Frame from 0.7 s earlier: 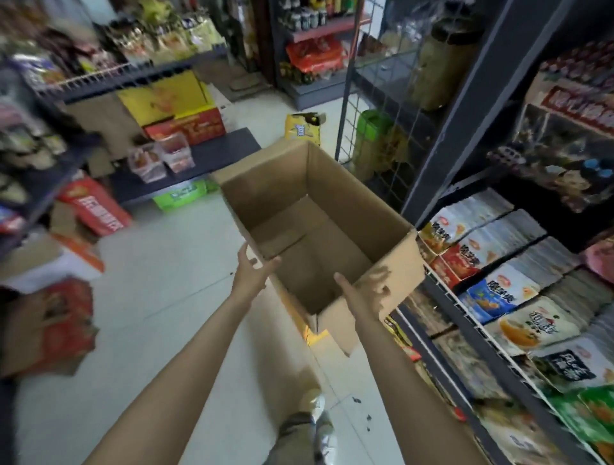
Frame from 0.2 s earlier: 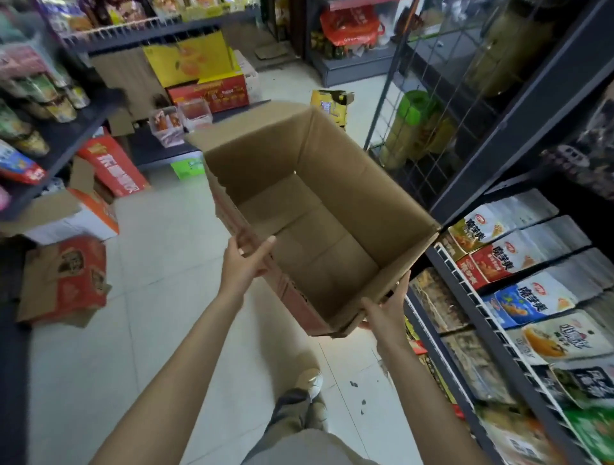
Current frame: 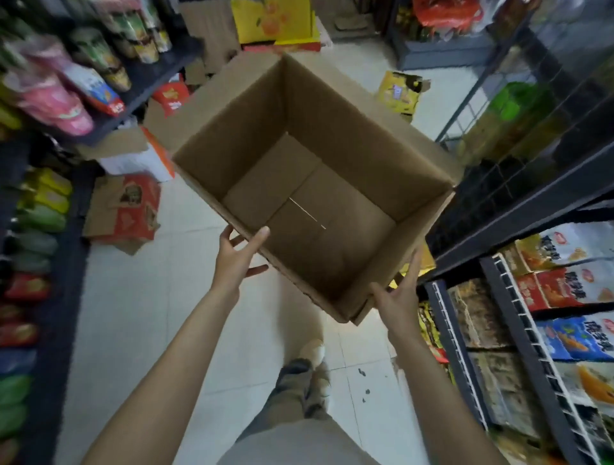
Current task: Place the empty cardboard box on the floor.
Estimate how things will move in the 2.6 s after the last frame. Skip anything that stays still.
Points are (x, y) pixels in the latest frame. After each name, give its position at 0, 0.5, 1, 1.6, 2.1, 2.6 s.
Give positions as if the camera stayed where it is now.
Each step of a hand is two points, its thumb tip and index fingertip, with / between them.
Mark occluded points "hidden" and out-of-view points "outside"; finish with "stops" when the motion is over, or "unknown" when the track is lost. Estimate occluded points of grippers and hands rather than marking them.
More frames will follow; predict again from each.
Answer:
open brown cardboard box: (307, 187) (113, 235) (79, 206) (69, 196) (87, 199) (85, 195)
left hand: (264, 226)/(237, 222) (102, 282)/(86, 282) (5, 231)/outside (58, 250)/(36, 263) (97, 247)/(87, 251) (105, 232)/(87, 240)
right hand: (369, 280)/(419, 240) (186, 264)/(217, 221) (158, 181)/(160, 170) (117, 158)/(113, 153) (136, 170)/(133, 156) (123, 196)/(129, 178)

